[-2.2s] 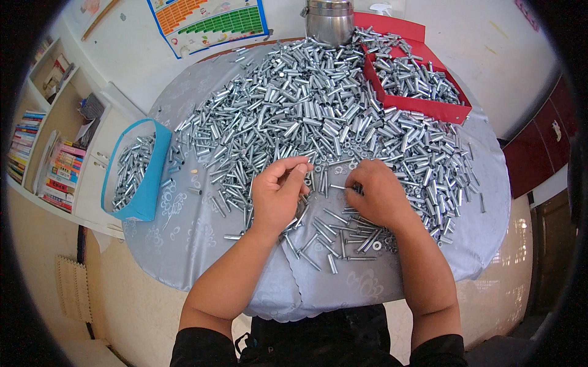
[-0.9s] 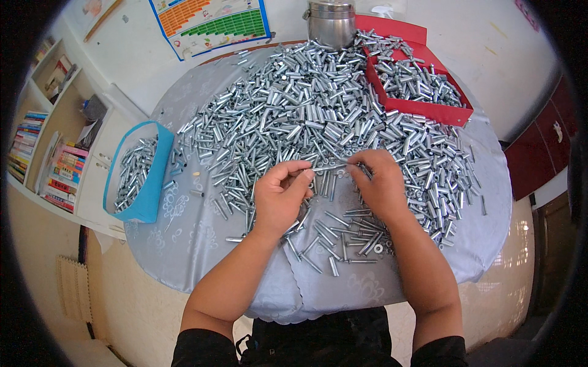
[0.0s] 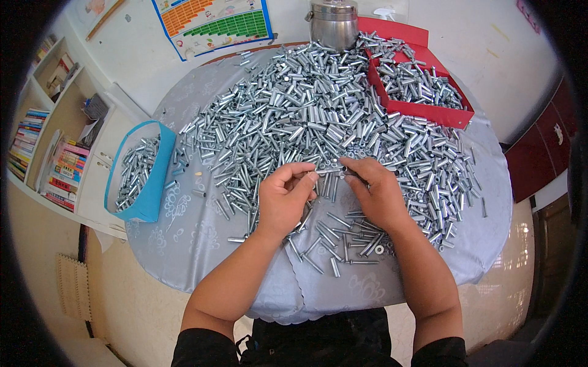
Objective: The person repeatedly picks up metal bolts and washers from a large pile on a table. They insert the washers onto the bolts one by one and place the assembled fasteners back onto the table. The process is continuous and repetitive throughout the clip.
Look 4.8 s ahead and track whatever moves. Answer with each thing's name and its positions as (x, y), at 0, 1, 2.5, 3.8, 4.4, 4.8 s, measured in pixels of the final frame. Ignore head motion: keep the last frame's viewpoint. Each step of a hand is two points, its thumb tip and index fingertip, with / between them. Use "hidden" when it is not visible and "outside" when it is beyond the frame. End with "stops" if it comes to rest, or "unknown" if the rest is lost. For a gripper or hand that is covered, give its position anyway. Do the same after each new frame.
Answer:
left hand: (314, 176)/(314, 168) (322, 184)/(324, 170) (315, 177)/(317, 166) (315, 177)/(320, 168) (322, 182)/(326, 170) (317, 179)/(322, 168)
right hand: (352, 179)/(347, 164) (354, 171)/(353, 169) (352, 178)/(350, 171) (350, 175)/(345, 171) (351, 175)/(346, 169) (357, 168)/(352, 164)

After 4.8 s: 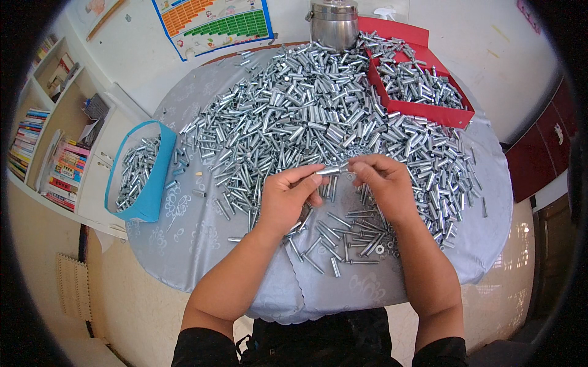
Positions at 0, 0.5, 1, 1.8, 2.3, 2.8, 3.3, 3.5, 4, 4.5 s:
silver expansion bolt with sleeve: (329, 171) (321, 167) (322, 167) (324, 168) (324, 168) (325, 169) (326, 170) (328, 172) (332, 174) (337, 180)
small silver hex nut: hidden hidden hidden hidden hidden hidden (354, 166) (351, 169) (349, 173) (353, 179)
right hand: (357, 167)/(352, 164) (383, 150)/(380, 149) (361, 171)/(358, 150) (361, 187)/(352, 167) (353, 196)/(345, 180) (352, 194)/(353, 181) (357, 174)/(360, 166) (353, 176)/(355, 168) (348, 181)/(349, 169) (353, 170)/(356, 190)

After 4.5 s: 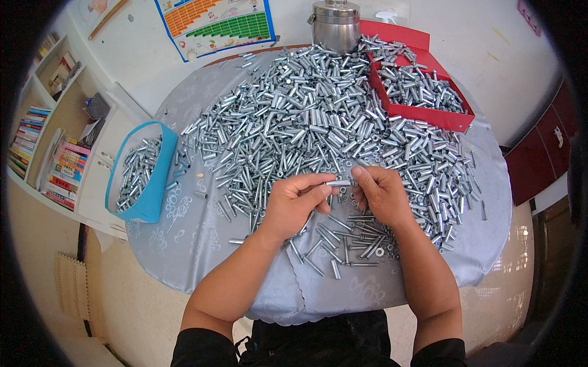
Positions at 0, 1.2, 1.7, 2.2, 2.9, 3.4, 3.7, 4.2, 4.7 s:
right hand: (354, 173)/(357, 193) (351, 180)/(350, 183) (351, 180)/(349, 179) (350, 180)/(349, 176) (349, 178)/(348, 182) (351, 176)/(349, 178) (343, 209)/(343, 209) (399, 146)/(387, 142) (386, 153)/(379, 157)

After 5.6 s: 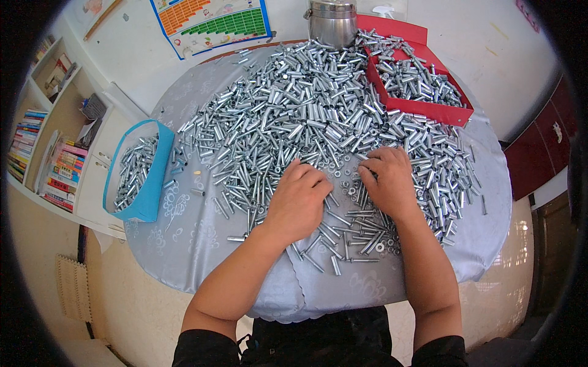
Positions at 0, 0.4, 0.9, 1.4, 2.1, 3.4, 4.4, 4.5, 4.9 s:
silver threaded bolt: hidden hidden (327, 209) (327, 177) (326, 175) (320, 166) stops
silver metal sleeve: hidden hidden (377, 142) (372, 146) (343, 171) (323, 166) stops
left hand: (322, 197)/(330, 188) (322, 203)/(326, 195) (324, 213)/(326, 205) (320, 183)/(319, 177) (318, 177)/(320, 172) (311, 172)/(312, 163) stops
right hand: (365, 170)/(367, 166) (371, 163)/(375, 157) (376, 153)/(375, 143) (373, 154)/(371, 141) (351, 174)/(350, 167) (377, 157)/(374, 151) (357, 194)/(347, 175) (356, 197)/(345, 178) (348, 203)/(340, 183)

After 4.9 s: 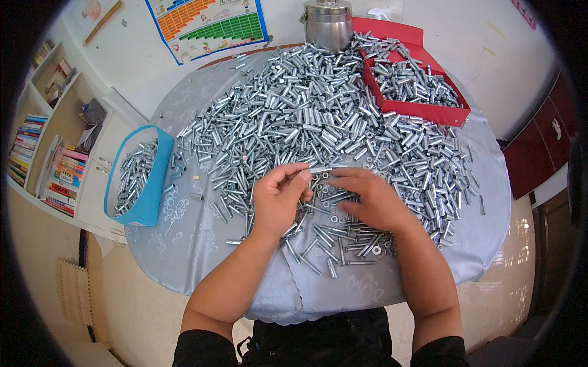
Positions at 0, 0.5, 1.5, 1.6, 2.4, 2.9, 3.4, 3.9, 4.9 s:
silver threaded bolt: (317, 171) (316, 170) (318, 171) (318, 171) (322, 173) (333, 184) (334, 184) (324, 175) (328, 177)
silver metal sleeve: (319, 170) (318, 170) (320, 171) (320, 171) (324, 172) (335, 184) (336, 184) (326, 175) (329, 177)
left hand: (306, 176)/(307, 167) (306, 175)/(308, 167) (307, 176)/(308, 168) (307, 176)/(309, 168) (312, 179)/(314, 170) (320, 186)/(325, 178) (321, 187)/(326, 179) (315, 181)/(319, 171) (316, 183)/(320, 172)
right hand: (345, 205)/(337, 186) (372, 171)/(374, 163) (363, 202)/(360, 192) (363, 202)/(360, 192) (356, 191)/(357, 187) (353, 191)/(352, 194) (354, 187)/(350, 179) (354, 201)/(353, 195) (353, 177)/(352, 175)

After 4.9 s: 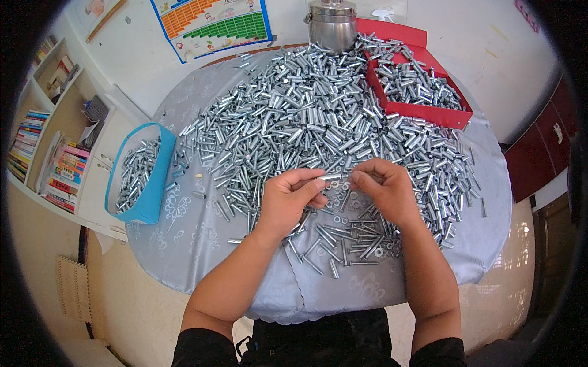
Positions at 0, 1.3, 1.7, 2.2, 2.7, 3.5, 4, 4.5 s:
right hand: (356, 178)/(355, 176) (348, 198)/(349, 191) (356, 174)/(355, 170) (352, 176)/(348, 167) (351, 174)/(349, 180) (352, 175)/(349, 175) (349, 181)/(350, 186) (346, 188)/(347, 182)

